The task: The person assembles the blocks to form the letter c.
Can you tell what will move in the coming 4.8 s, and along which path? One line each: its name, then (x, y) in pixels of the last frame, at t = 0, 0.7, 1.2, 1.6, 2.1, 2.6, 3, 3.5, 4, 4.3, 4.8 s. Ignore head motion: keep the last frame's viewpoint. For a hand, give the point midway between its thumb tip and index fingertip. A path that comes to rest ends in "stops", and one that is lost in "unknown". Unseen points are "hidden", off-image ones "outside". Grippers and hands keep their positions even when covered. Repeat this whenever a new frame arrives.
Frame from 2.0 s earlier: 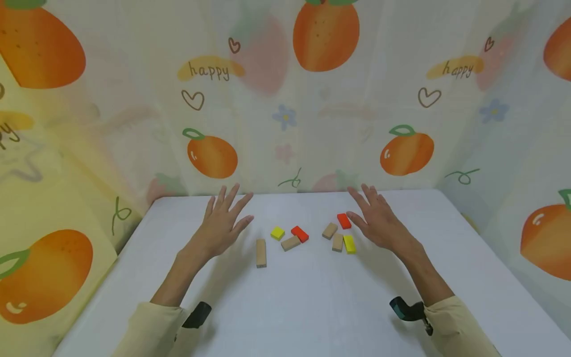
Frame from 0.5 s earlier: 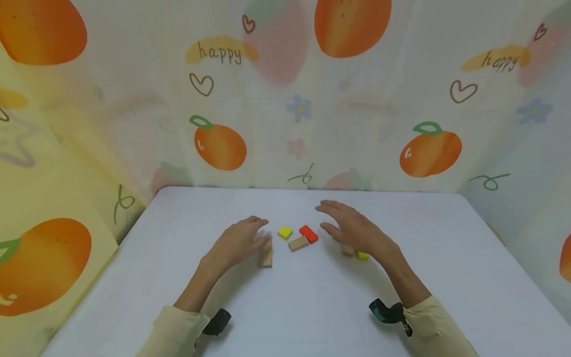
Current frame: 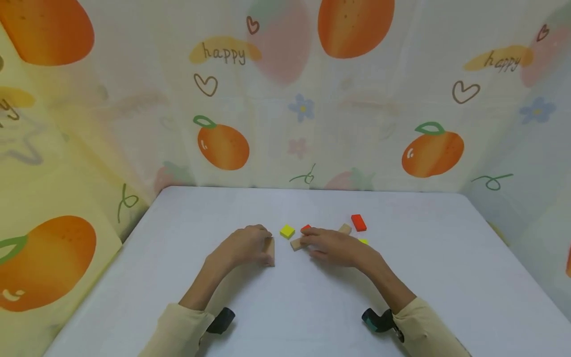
long plain wooden block: (270, 252) (274, 260) (277, 273) (281, 281) (282, 282) (282, 282) (282, 283) (283, 285) stops
short plain wooden block: (298, 244) (301, 252) (303, 259) (298, 261) stops
left hand: (267, 250) (270, 262) (272, 277) (275, 283) (276, 281) (278, 281) (279, 281) (274, 294) (270, 299) (269, 299) (278, 275)
right hand: (301, 248) (299, 256) (300, 263) (296, 265) (292, 263) (289, 262) (289, 262) (292, 263) (298, 246) (318, 225) (326, 225)

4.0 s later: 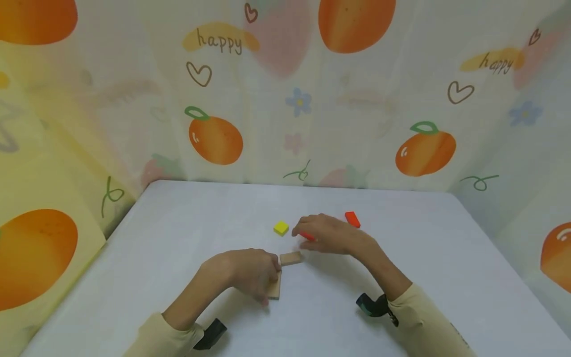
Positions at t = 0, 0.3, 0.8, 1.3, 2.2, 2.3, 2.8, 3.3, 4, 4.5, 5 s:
short plain wooden block: (347, 241) (347, 241) (347, 241) (347, 241) (347, 241) (347, 241) (345, 244) (342, 246) (324, 257) (321, 256) (313, 256)
left hand: (265, 298) (264, 298) (273, 274) (271, 277) (273, 278) (274, 276) (274, 279) stops
right hand: (293, 243) (314, 223) (322, 222) (327, 221) (321, 226) (319, 229) (334, 244) (336, 248) (320, 258) (318, 258) (309, 259)

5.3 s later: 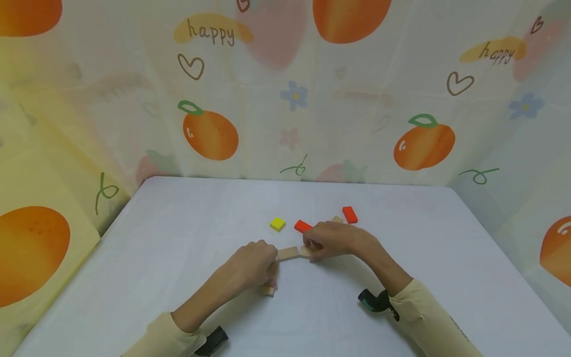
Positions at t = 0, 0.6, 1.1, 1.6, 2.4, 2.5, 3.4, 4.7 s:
yellow rectangular block: (356, 245) (356, 245) (356, 245) (356, 245) (355, 247) (356, 247) (350, 253) (285, 305)
right hand: (304, 256) (304, 255) (311, 239) (346, 237) (349, 249) (349, 250) (341, 256) (282, 307)

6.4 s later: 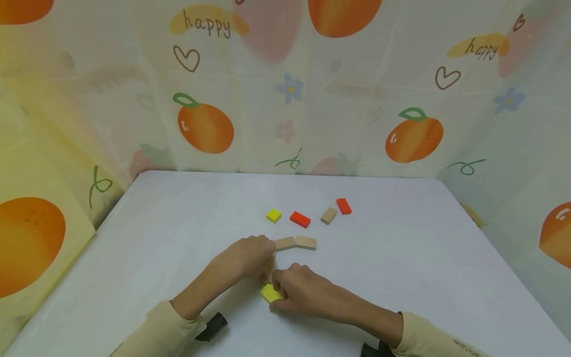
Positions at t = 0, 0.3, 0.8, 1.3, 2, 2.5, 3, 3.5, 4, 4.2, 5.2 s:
red rectangular block: (344, 205) (344, 205) (344, 205) (344, 205) (344, 205) (344, 205) (344, 205) (342, 203) (343, 205) (346, 205) (340, 223)
right hand: (269, 301) (268, 301) (271, 302) (271, 301) (290, 264) (328, 222) (342, 204) (335, 204) (337, 205) (340, 204) (333, 224)

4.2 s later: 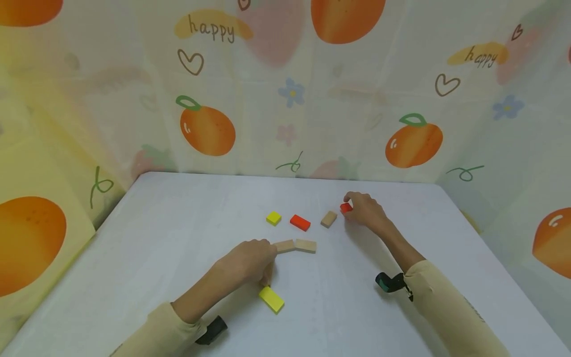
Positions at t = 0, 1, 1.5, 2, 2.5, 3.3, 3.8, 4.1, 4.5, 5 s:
red rectangular block: (346, 208) (340, 226) (317, 269) (300, 310) (297, 313) stops
right hand: (340, 207) (334, 227) (312, 272) (294, 312) (291, 316) (288, 314) (287, 316) (288, 315) (287, 314) (304, 263)

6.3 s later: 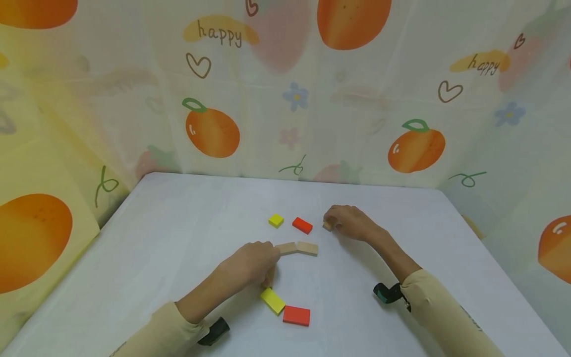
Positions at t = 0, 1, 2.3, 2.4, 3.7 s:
short plain wooden block: (329, 224) (330, 228) (325, 252) stops
right hand: (327, 223) (327, 228) (321, 252) (321, 253) (319, 257)

